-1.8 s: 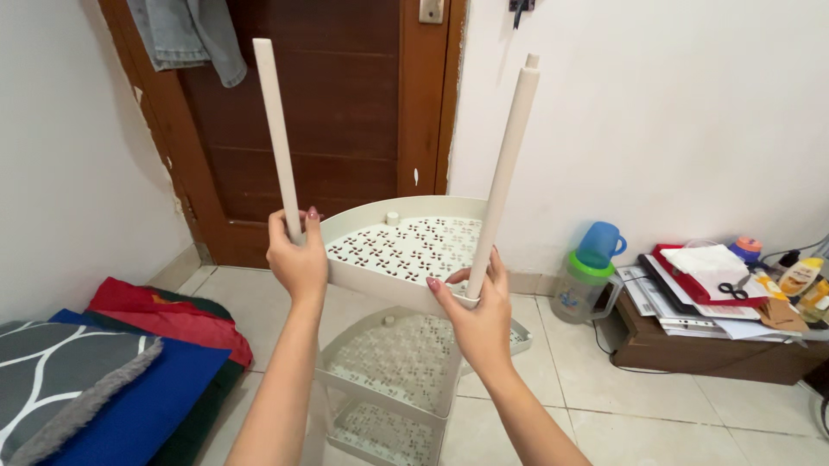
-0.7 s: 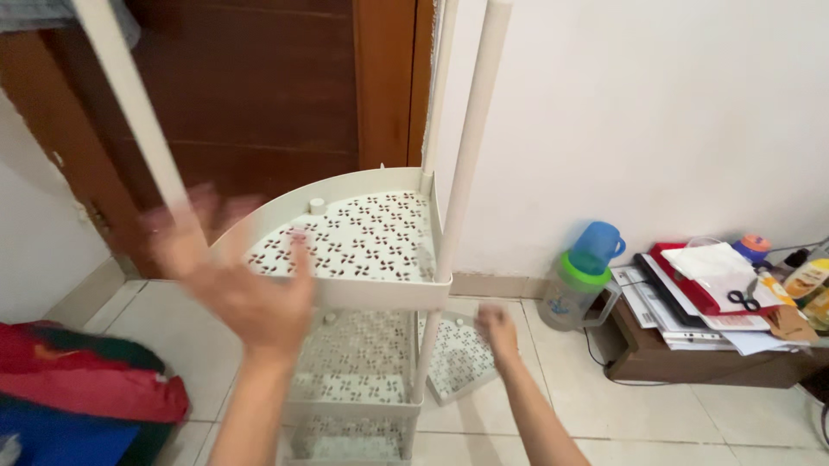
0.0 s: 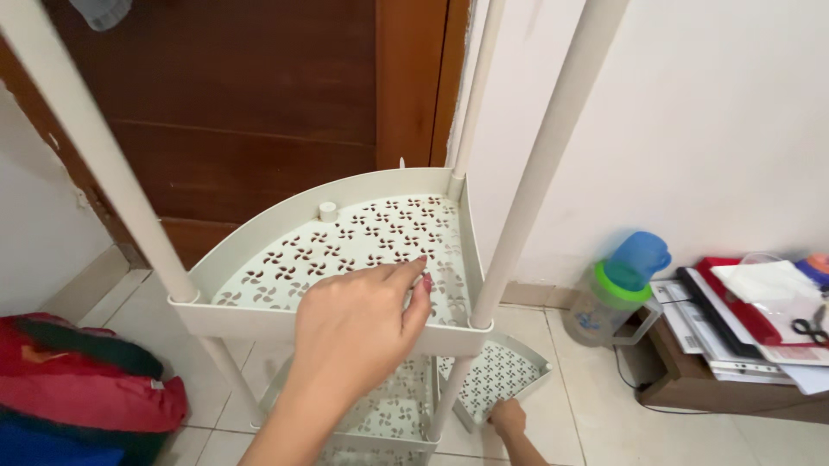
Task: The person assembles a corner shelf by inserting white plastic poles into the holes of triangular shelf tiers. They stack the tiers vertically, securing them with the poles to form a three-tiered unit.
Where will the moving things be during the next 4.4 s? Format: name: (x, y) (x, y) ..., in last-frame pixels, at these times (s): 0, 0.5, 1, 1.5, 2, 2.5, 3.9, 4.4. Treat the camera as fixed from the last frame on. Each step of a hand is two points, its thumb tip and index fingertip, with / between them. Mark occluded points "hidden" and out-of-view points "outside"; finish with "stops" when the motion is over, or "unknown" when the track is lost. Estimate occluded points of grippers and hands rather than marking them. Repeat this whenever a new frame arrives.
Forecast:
white three-tier corner shelf unit: (350, 375) (332, 415) (314, 455) outside outside outside outside outside
white triangular shelf tray: (495, 375) (611, 309) hidden hidden hidden hidden hidden hidden
left hand: (419, 283)/(419, 271) (434, 276)/(413, 282) (478, 315)/(445, 291) (432, 363)/(416, 330) (426, 371)/(410, 343) (420, 370)/(404, 345) (396, 363)/(393, 343) (397, 362)/(393, 341)
right hand: (493, 398)/(492, 409) (665, 318)/(661, 339) outside outside outside outside unknown

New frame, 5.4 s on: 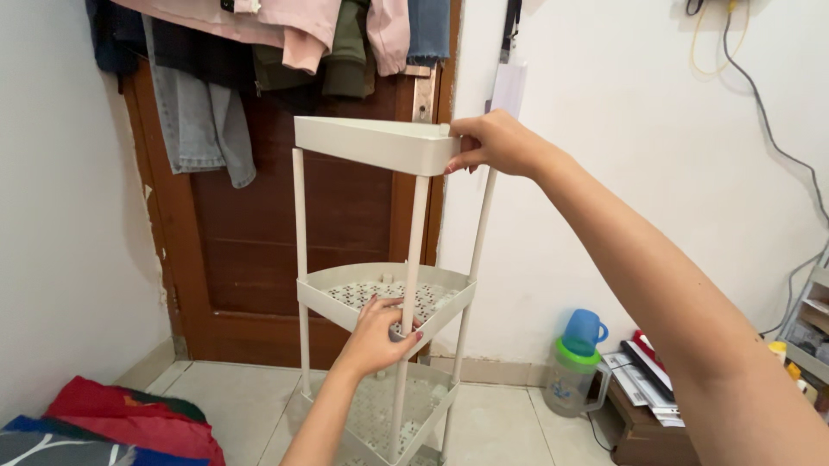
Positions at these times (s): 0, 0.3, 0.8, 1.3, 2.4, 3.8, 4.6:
white three-tier corner shelf unit: (382, 395) (381, 387) (383, 388) (383, 388) (381, 394) (385, 389) (365, 390)
white triangular shelf tray: (382, 142) (378, 144) (381, 143) (376, 149) (386, 151) (380, 154) (346, 147)
white plastic pole: (299, 214) (299, 214) (299, 214) (299, 214) hidden (382, 216) (438, 215)
white plastic pole: (414, 252) (414, 252) (415, 245) (415, 248) (312, 243) (317, 224) (332, 218)
white plastic pole: (483, 223) (483, 223) (483, 223) (483, 223) (472, 243) (445, 252) (260, 239)
left hand: (417, 337)/(415, 329) (430, 315)/(420, 298) (423, 191)/(432, 197) (420, 192)/(432, 200) (301, 188)/(313, 188) (454, 233)/(450, 226) (257, 220)/(231, 199)
right hand: (446, 168)/(462, 151) (449, 170)/(465, 154) (447, 171)/(462, 151) (443, 180)/(457, 154) (494, 158)/(483, 144) (459, 159)/(456, 154) (440, 218)/(460, 206)

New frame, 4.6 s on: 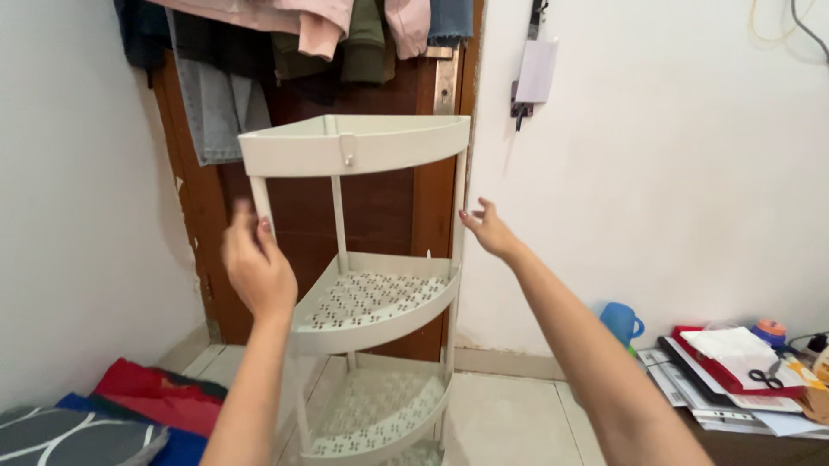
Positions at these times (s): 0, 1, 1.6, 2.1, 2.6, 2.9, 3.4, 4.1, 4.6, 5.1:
white three-tier corner shelf unit: (373, 395) (398, 395) (382, 402) (418, 407) (439, 400) stops
white triangular shelf tray: (352, 142) (348, 153) (355, 137) (419, 143) (443, 142) (445, 144) (445, 147) (442, 164) (459, 170) (455, 152)
white plastic pole: (459, 207) (477, 227) (469, 217) (526, 224) (548, 220) (549, 221) (550, 223) (552, 230) (559, 232) (562, 233)
white plastic pole: (339, 217) (339, 217) (369, 212) (418, 216) (442, 211) (442, 212) (441, 214) (451, 223) stops
white plastic pole: (268, 239) (265, 242) (255, 234) (318, 230) (347, 226) stops
left hand: (262, 221)/(237, 200) (463, 143)/(467, 139) (290, 291)/(212, 292) (366, 306)/(314, 289) (390, 296)/(342, 280) (391, 297)/(343, 282) (392, 298)/(342, 282) (380, 300)/(339, 286) (383, 301)/(341, 283) (391, 307)/(345, 289)
right hand: (460, 211)/(482, 197) (473, 246)/(471, 240) (457, 293)/(469, 271) (503, 298)/(520, 280) (535, 291)/(537, 280) (539, 292)/(538, 283) (539, 292)/(538, 285) (537, 310)/(533, 302) (543, 316)/(538, 307) (545, 311)/(538, 297)

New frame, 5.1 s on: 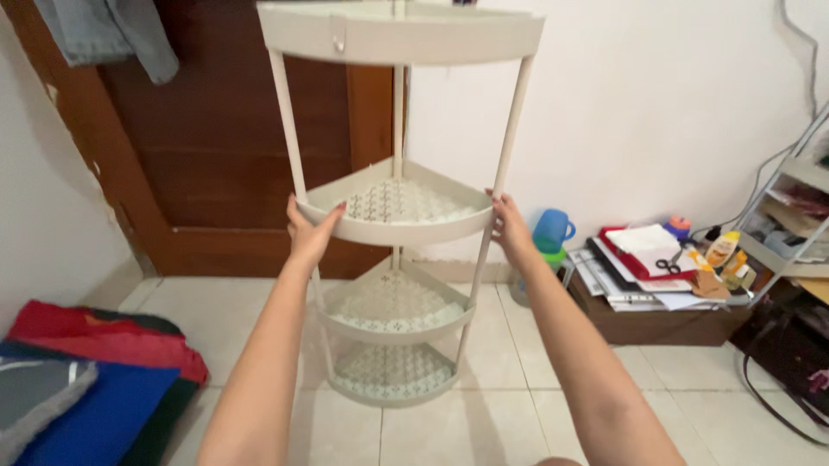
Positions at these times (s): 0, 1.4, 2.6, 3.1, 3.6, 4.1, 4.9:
white three-tier corner shelf unit: (396, 300) (382, 303) (344, 304) (353, 300) (358, 295) (374, 299) (369, 311)
white triangular shelf tray: (399, 34) (381, 26) (310, 19) (336, 18) (356, 25) (358, 30) (369, 36)
white plastic pole: (513, 124) (430, 141) (220, 119) (239, 100) (298, 107) (343, 108) (414, 123)
white plastic pole: (398, 114) (457, 111) (380, 124) (288, 130) (260, 120) (269, 123) (293, 108)
white plastic pole: (288, 123) (327, 117) (415, 102) (442, 115) (452, 135) (449, 148) (353, 158)
left hand: (342, 211)/(289, 198) (455, 225)/(424, 185) (400, 179)/(369, 140) (309, 182)/(284, 154) (282, 173)/(262, 156) (337, 211)/(278, 194) (378, 243)/(354, 221)
right hand: (494, 205)/(488, 193) (423, 267)/(435, 234) (368, 223)/(385, 184) (400, 197)/(422, 157) (431, 197)/(430, 200) (430, 216)/(430, 196) (342, 175)/(346, 209)

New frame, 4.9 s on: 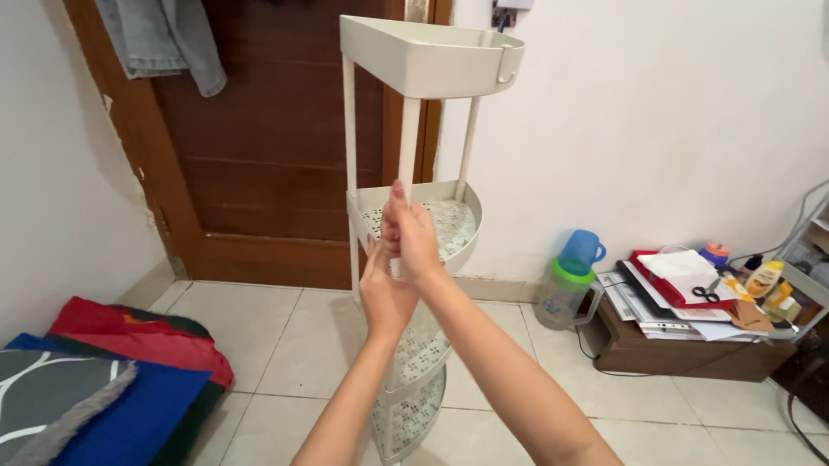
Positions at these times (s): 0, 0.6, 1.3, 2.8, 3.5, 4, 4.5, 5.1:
white three-tier corner shelf unit: (412, 330) (414, 330) (392, 323) (391, 328) (391, 333) (385, 328) (382, 325) (380, 321)
white triangular shelf tray: (430, 57) (433, 38) (402, 47) (398, 50) (397, 45) (411, 50) (389, 31) (491, 54)
white plastic pole: (468, 142) (471, 128) (516, 145) (441, 168) (309, 162) (303, 134) outside outside
white plastic pole: (350, 124) (352, 122) (391, 131) (473, 134) (489, 152) (461, 166) (484, 133) (548, 169)
white plastic pole: (405, 175) (408, 154) (289, 145) (350, 138) (424, 136) (499, 154) (537, 157) (584, 160)
left hand: (422, 261)/(400, 237) (430, 267)/(396, 245) (368, 264)/(298, 234) (442, 286)/(424, 258) (363, 294)/(283, 250) (456, 279)/(423, 244) (453, 274)/(432, 250) (432, 266)/(411, 255)
right hand: (394, 192)/(394, 225) (409, 151)/(403, 190) (430, 247)/(431, 242) (430, 193)/(436, 229) (490, 179)/(475, 194) (454, 192)/(452, 233) (493, 147)/(475, 194) (551, 187)/(530, 227)

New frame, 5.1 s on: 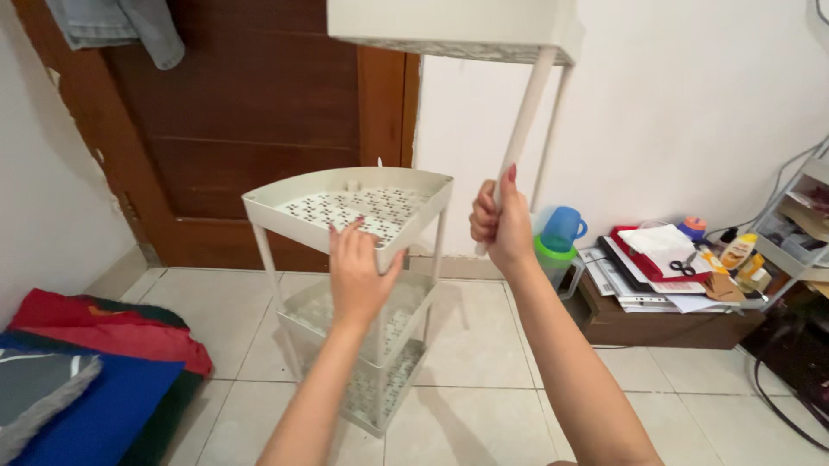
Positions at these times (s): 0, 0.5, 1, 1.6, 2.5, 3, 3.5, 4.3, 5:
white triangular shelf tray: (453, 26) (503, 176) (474, 334) (440, 353) (445, 378) (448, 372) (451, 374) (435, 390) (491, 335)
white plastic pole: (514, 149) (565, 258) (514, 336) (487, 356) (510, 336) stops
white plastic pole: (551, 140) (604, 226) (541, 336) (495, 336) (515, 382) (528, 384) (515, 383) (525, 409) (506, 396)
left hand: (399, 251)/(377, 241) (395, 253)/(359, 222) (478, 364)/(459, 342) (447, 388)/(429, 373) (440, 413)/(422, 389) (438, 409)/(419, 389) (442, 408)/(423, 387) (453, 425)/(458, 412) (335, 445)/(321, 441)
right hand: (517, 168)/(498, 210) (569, 279)/(564, 313) (550, 387)/(545, 404) (504, 396)/(494, 405) (492, 371)/(500, 352) (500, 361)/(499, 365) (508, 369)/(506, 376) (497, 393)/(499, 391) (509, 355)/(528, 353)

